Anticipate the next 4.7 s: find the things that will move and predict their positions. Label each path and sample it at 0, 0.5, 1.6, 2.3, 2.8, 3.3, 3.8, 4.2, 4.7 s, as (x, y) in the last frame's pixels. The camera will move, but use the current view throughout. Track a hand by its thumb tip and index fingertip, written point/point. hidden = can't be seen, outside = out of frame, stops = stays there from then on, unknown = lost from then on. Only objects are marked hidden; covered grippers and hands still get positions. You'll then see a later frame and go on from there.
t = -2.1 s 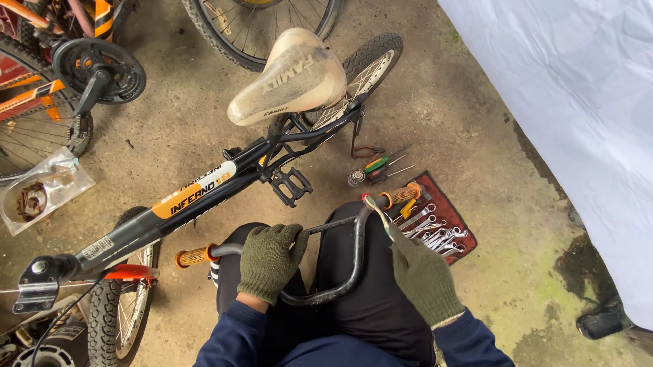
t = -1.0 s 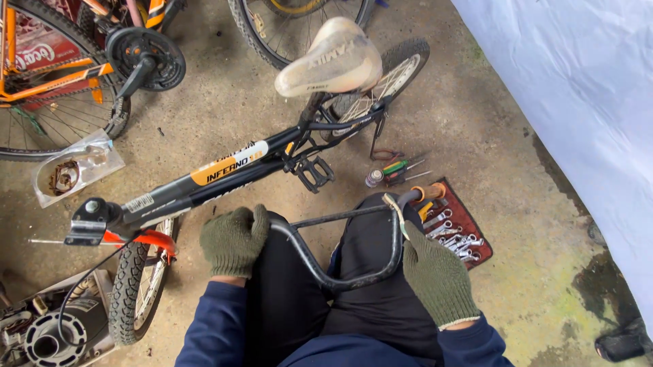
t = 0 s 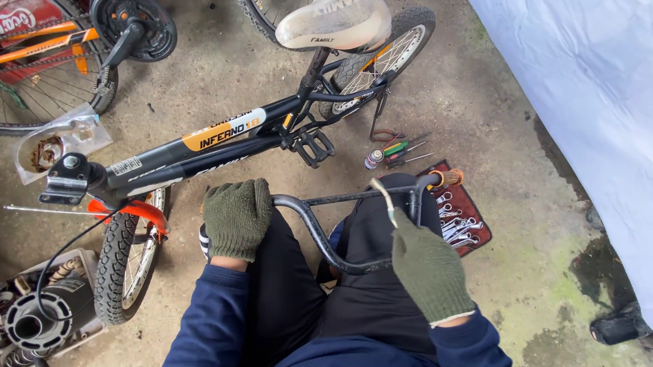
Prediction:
white and green toothbrush: (391, 207) (397, 212) (394, 210) (318, 217) (299, 213) (280, 219) (265, 216) (284, 227) (320, 219)
left hand: (259, 187)/(254, 199) (260, 188)/(256, 199) (263, 193)/(258, 201) (261, 191)/(256, 193) (248, 185)/(246, 197) (248, 198)/(239, 193) (246, 200)/(240, 199) stops
right hand: (398, 239)/(398, 210) (407, 245)/(406, 216) (404, 243)/(402, 215) (335, 248)/(321, 221) (312, 240)/(303, 211) (297, 251)/(289, 210) (276, 258)/(277, 222) (303, 259)/(296, 225) (348, 256)/(333, 224)

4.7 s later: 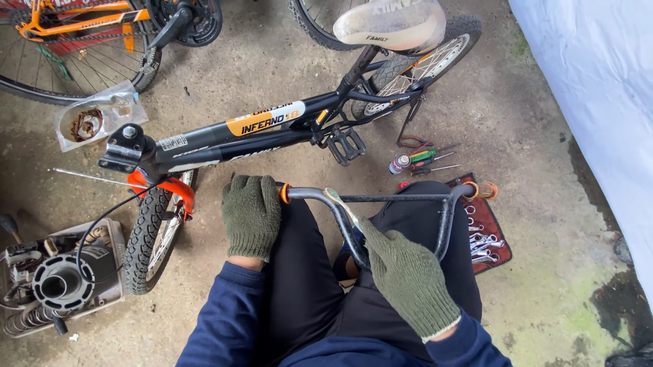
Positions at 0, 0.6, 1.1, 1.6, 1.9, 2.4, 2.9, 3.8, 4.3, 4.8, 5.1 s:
white and green toothbrush: (350, 214) (351, 213) (356, 219) (406, 217) (451, 214) (454, 214) (468, 195) (363, 210) (349, 214) (415, 204) (416, 209)
left hand: (279, 187)/(272, 188) (274, 187)/(269, 191) (332, 208)/(333, 184) (333, 206)/(329, 190) (335, 205)/(329, 190) (337, 206)/(331, 189) (356, 203)/(331, 186) (334, 199)/(320, 191) (335, 198)/(323, 192) (340, 200)/(326, 196) (336, 197)/(323, 192)
right hand: (375, 254)/(362, 220) (366, 249)/(358, 216) (371, 253)/(367, 226) (414, 254)/(412, 223) (459, 246)/(461, 220) (460, 245)/(462, 216) (470, 235)/(472, 205) (372, 243)/(370, 213) (353, 248)/(361, 212) (414, 237)/(415, 237) (418, 241)/(423, 212)

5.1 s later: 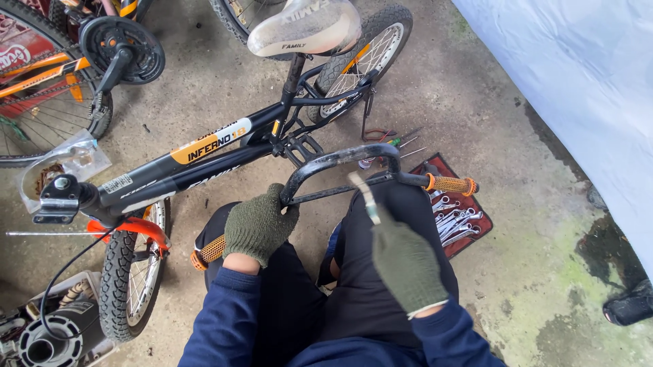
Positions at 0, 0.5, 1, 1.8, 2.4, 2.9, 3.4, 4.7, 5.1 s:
black handlebar with orange grips: (338, 190) (339, 190) (338, 188) (365, 181) (359, 182) (359, 182) (360, 182) (356, 182) (353, 181)
white and green toothbrush: (370, 204) (369, 193) (361, 188) (407, 174) (410, 187) (414, 196) (418, 197) (408, 178) (363, 171)
left hand: (292, 206)/(280, 204) (286, 207)/(280, 201) (286, 204)/(279, 199) (355, 165)/(349, 149) (344, 157)/(339, 148) (344, 156)/(339, 149) (348, 155)/(342, 146) (342, 151)/(338, 143) (329, 138)/(332, 148)
right hand: (376, 236)/(378, 206) (378, 234)/(378, 201) (371, 223)/(371, 186) (405, 208)/(411, 184) (411, 218)/(410, 197) (414, 221)/(416, 230) (417, 223)/(417, 231) (411, 211)/(409, 190) (368, 203)/(368, 179)

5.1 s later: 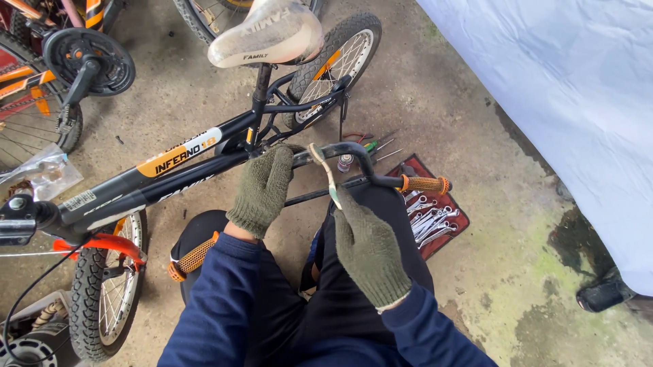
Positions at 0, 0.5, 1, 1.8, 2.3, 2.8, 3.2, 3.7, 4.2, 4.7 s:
black handlebar with orange grips: (322, 192) (310, 198) (312, 203) (318, 207) (317, 207) (315, 208) (319, 208) (317, 207) (319, 204) (318, 200)
white and green toothbrush: (332, 182) (314, 191) (340, 183) (297, 207) (324, 192) (352, 181) (327, 191) (356, 180) (392, 205) (386, 196)
left hand: (296, 151)/(301, 160) (289, 146)/(302, 156) (269, 169)/(296, 179) (283, 196)/(288, 181) (271, 188)/(291, 179) (272, 186)/(290, 180) (274, 187)/(291, 183) (290, 190)/(288, 181) (292, 187)/(267, 159) (307, 195)/(287, 156)
right hand: (337, 213)/(337, 189) (323, 218)/(317, 190) (343, 211)/(339, 181) (310, 226)/(306, 207) (329, 214)/(327, 197) (354, 206)/(353, 187) (332, 217)/(328, 202) (356, 206)/(356, 185) (400, 232)/(400, 216) (393, 225)/(399, 207)

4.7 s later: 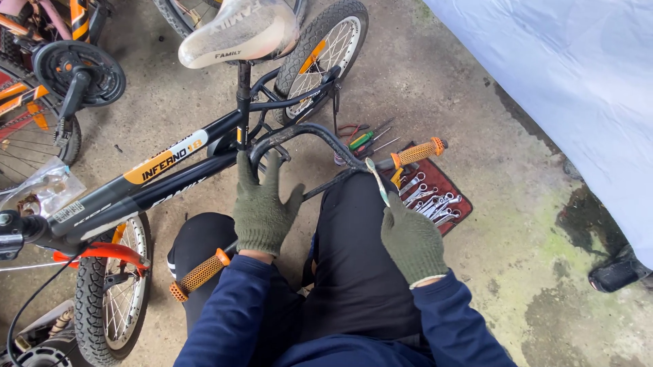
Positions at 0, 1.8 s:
black handlebar with orange grips: (309, 194) (334, 199)
white and green toothbrush: (381, 186) (442, 115)
left hand: (298, 189)/(273, 151) (317, 217)/(306, 216)
right hand: (389, 214)/(395, 196) (398, 153)/(393, 146)

